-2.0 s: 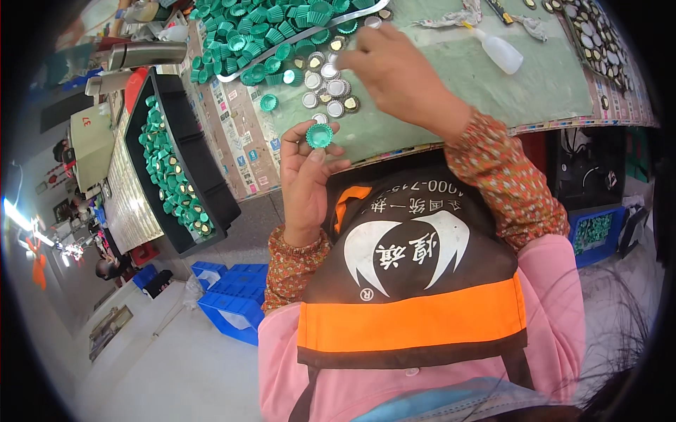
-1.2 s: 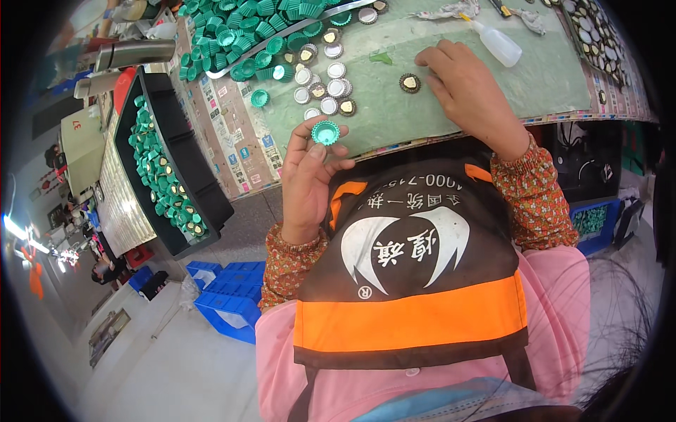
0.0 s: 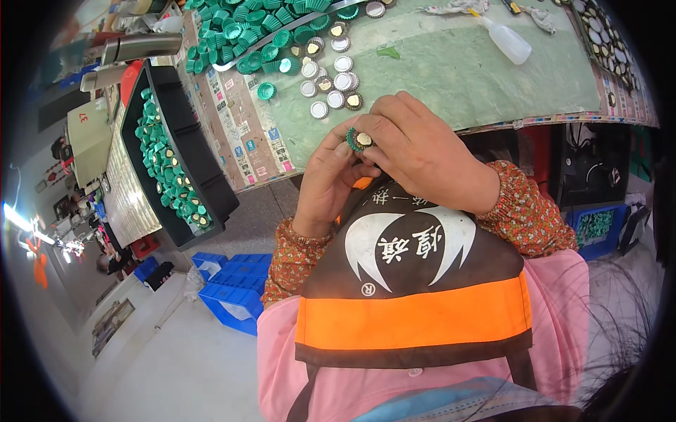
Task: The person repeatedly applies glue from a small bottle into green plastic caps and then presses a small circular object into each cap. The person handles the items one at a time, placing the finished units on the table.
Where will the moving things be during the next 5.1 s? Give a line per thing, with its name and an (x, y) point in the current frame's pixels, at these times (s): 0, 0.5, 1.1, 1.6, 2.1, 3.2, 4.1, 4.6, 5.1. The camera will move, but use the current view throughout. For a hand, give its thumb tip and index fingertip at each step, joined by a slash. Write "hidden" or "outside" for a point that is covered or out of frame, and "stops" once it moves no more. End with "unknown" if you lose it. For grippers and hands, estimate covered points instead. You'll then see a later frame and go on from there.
small glue bottle with yellow nozzle: (508, 41) (508, 41) (508, 41) (508, 41) (508, 41) (435, 79) (422, 99) (421, 156) (411, 162)
green fluted plastic cap: (356, 139) (360, 143) (363, 142) (366, 150) (331, 142) hidden hidden hidden hidden
green fluted plastic cap: (266, 91) (266, 91) (266, 91) (266, 91) (266, 91) (313, 109) (350, 128) (348, 133) (356, 138)
round brown insert with cream emblem: (363, 139) (365, 143) (363, 147) (366, 155) (331, 144) hidden hidden hidden hidden
left hand: (345, 142)/(362, 119) (349, 145)/(366, 123) (359, 146)/(363, 132) (366, 154)/(364, 139) (325, 142)/(329, 127) (309, 105)/(306, 97) (342, 135)/(351, 105) (330, 136)/(351, 109) (338, 137)/(363, 112)
right hand: (376, 153)/(363, 127) (378, 156)/(371, 134) (378, 152)/(373, 131) (374, 155)/(383, 147) (419, 96)/(412, 95) (422, 94)/(418, 79) (413, 115)/(413, 90) (408, 169)/(410, 140) (399, 173)/(403, 149)

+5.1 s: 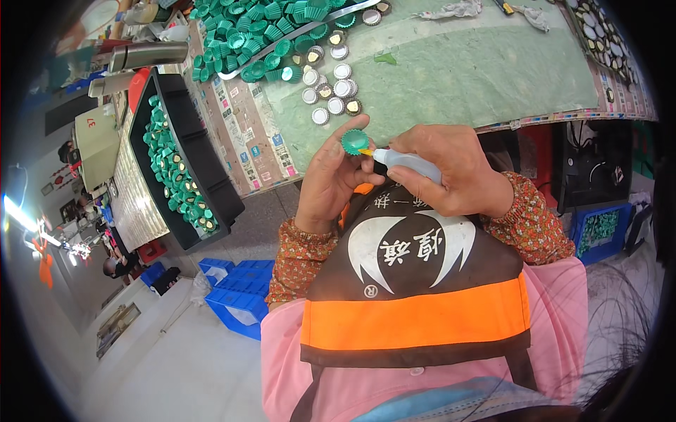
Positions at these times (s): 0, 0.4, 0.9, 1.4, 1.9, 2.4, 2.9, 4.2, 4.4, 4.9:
small glue bottle with yellow nozzle: (408, 165) (406, 165) (432, 138) (420, 153) (488, 64) (486, 37) (496, 41) stops
green fluted plastic cap: (355, 142) (360, 144) (361, 148) (361, 150) (348, 143) (318, 128) (322, 127) (351, 137) (354, 140) (358, 148)
round brown insert with cream emblem: (336, 39) (336, 39) (336, 39) (336, 39) (336, 39) (336, 39) (335, 37) (405, 96) (379, 130) (368, 148)
left hand: (338, 142)/(363, 118) (345, 144)/(368, 124) (339, 146)/(374, 139) (346, 152)/(360, 138) (351, 155)/(337, 130) (313, 141)/(306, 110) (313, 139)/(316, 109) (332, 143)/(352, 120) (335, 143)/(360, 122) (341, 146)/(367, 129)
right hand: (396, 175)/(399, 152) (394, 174)/(402, 152) (419, 146)/(427, 127) (410, 161)/(414, 139) (482, 67)/(482, 52) (492, 34)/(495, 19) (351, 51)/(336, 48) (414, 106)/(414, 86) (391, 142)/(386, 118) (382, 160)/(378, 141)

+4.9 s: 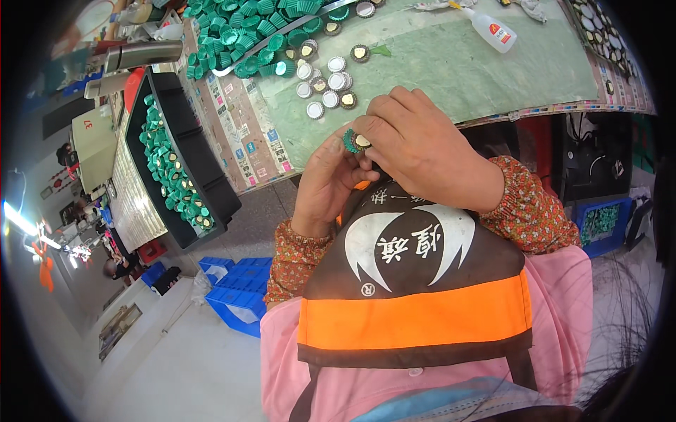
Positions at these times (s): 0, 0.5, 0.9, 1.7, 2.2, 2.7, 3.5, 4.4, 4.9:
small glue bottle with yellow nozzle: (492, 32) (492, 32) (492, 32) (492, 32) (492, 32) (488, 29) (389, 91) (427, 129) (418, 152)
green fluted plastic cap: (353, 141) (356, 146) (355, 144) (365, 144) (337, 140) hidden hidden hidden hidden
green fluted plastic cap: (267, 70) (267, 70) (267, 70) (267, 70) (267, 70) (267, 70) (371, 123) (349, 125) (355, 131)
round brown insert with cream emblem: (362, 140) (362, 144) (360, 145) (367, 148) (336, 139) hidden hidden hidden hidden
left hand: (336, 140)/(363, 123) (341, 139)/(368, 126) (356, 147)/(367, 130) (362, 148)/(363, 137) (331, 138)/(336, 129) (243, 97)/(235, 84) (367, 141)/(354, 116) (337, 136)/(355, 107) (346, 139)/(355, 108)
right hand: (378, 153)/(373, 134) (380, 160)/(373, 140) (373, 161)/(366, 139) (373, 149)/(383, 144) (378, 132)/(382, 128) (492, 42)/(493, 10) (373, 110)/(378, 96) (418, 143)/(417, 110) (403, 160)/(406, 138)

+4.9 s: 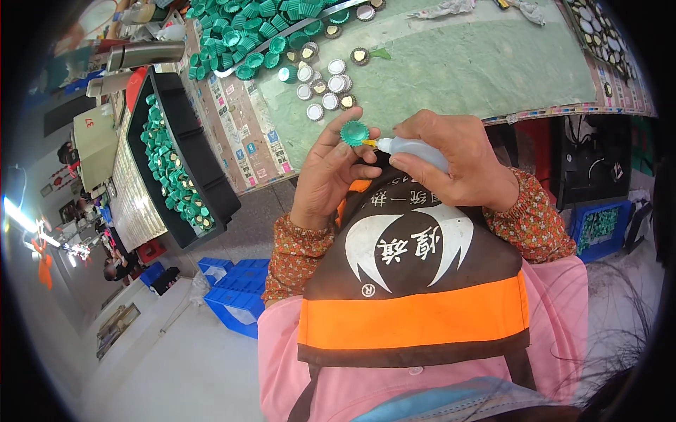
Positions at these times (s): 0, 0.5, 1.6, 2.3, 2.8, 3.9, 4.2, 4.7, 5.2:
small glue bottle with yellow nozzle: (415, 153) (411, 154) (503, 46) (500, 34) stops
green fluted plastic cap: (354, 133) (361, 137) (325, 125) (324, 122) (328, 129) (346, 136) (349, 142) (352, 144) (355, 138)
round brown insert with cream emblem: (360, 56) (360, 56) (360, 56) (359, 56) (385, 74) (356, 136) stops
left hand: (345, 141)/(355, 110) (353, 144)/(363, 118) (337, 137)/(328, 101) (309, 130)/(322, 100) (314, 135)/(328, 108) (335, 141)/(351, 116) (338, 143)/(358, 119) (342, 138)/(363, 119) (354, 140)/(356, 127)
right hand: (401, 161)/(403, 139) (397, 162)/(405, 143) (498, 43)/(498, 32) (376, 62)/(358, 51) (399, 72)/(388, 60) (371, 150)/(361, 124) (372, 156)/(364, 134) (374, 160)/(362, 137) (372, 148)/(363, 122)

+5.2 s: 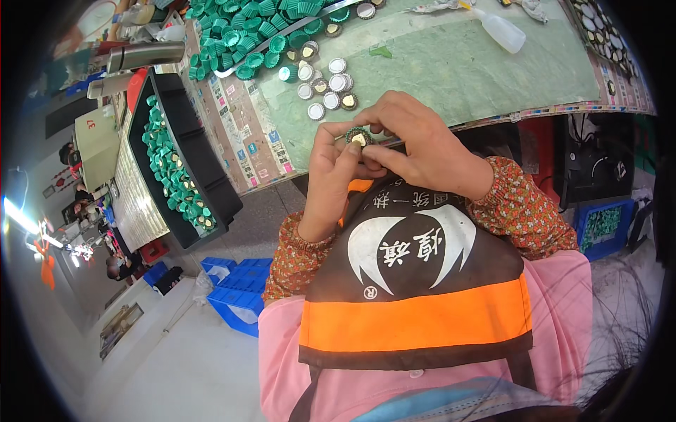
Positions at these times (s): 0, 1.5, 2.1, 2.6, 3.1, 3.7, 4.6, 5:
small glue bottle with yellow nozzle: (503, 32) (503, 32) (493, 25) (471, 45) (421, 140) (415, 159) (474, 68) (492, 48)
green fluted plastic cap: (356, 137) (296, 139) hidden hidden hidden hidden hidden hidden
green fluted plastic cap: (288, 74) (288, 74) (288, 74) (273, 87) (342, 118) (360, 129) (348, 134) (335, 131)
round brown insert with cream emblem: (359, 139) (296, 138) hidden hidden hidden hidden hidden hidden
left hand: (355, 140)/(357, 126) (290, 141)/(297, 127) (278, 91)/(269, 73) (277, 86)/(268, 74) (318, 127)/(345, 96) (346, 136)/(362, 106) (336, 139)/(346, 123) (340, 144)/(324, 119)
right hand: (374, 148)/(364, 121) (423, 79)/(418, 87) (498, 34)/(493, 4) (467, 51)/(456, 31) (409, 150)/(405, 117) (404, 165)/(404, 141) (462, 69)/(464, 50) (486, 49)/(488, 32)

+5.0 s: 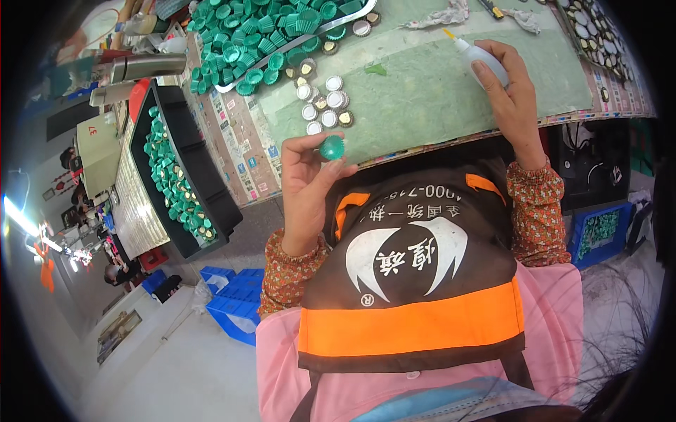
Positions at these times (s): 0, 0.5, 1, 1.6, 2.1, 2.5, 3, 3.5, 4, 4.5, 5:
small glue bottle with yellow nozzle: (484, 63) (477, 37) (484, 44) stops
green fluted plastic cap: (332, 148) (311, 140) (320, 137) (327, 145) (341, 146) (346, 147) (351, 152) (355, 158) stops
round brown insert with cream emblem: (361, 27) (361, 27) (386, 56) (415, 94) (416, 95) (372, 143) (363, 154) (361, 158) stops
left hand: (336, 160)/(321, 136) (314, 155)/(300, 121) (320, 148)/(316, 115) (313, 151)/(331, 126) (324, 153)/(344, 128) (335, 159)/(348, 129) (339, 159)/(358, 133) (342, 157)/(365, 138) (348, 160)/(365, 138) (355, 162)/(357, 146) (356, 163)/(357, 151)
right hand: (478, 64)/(480, 47) (479, 34)/(485, 19) (371, 39)/(367, 32) (420, 79)/(416, 73) (431, 95)/(413, 84) (388, 152)/(379, 129) (380, 167)/(369, 142) (376, 173)/(371, 153) (374, 172)/(368, 156) (375, 159)/(375, 145) (372, 161)/(380, 161)

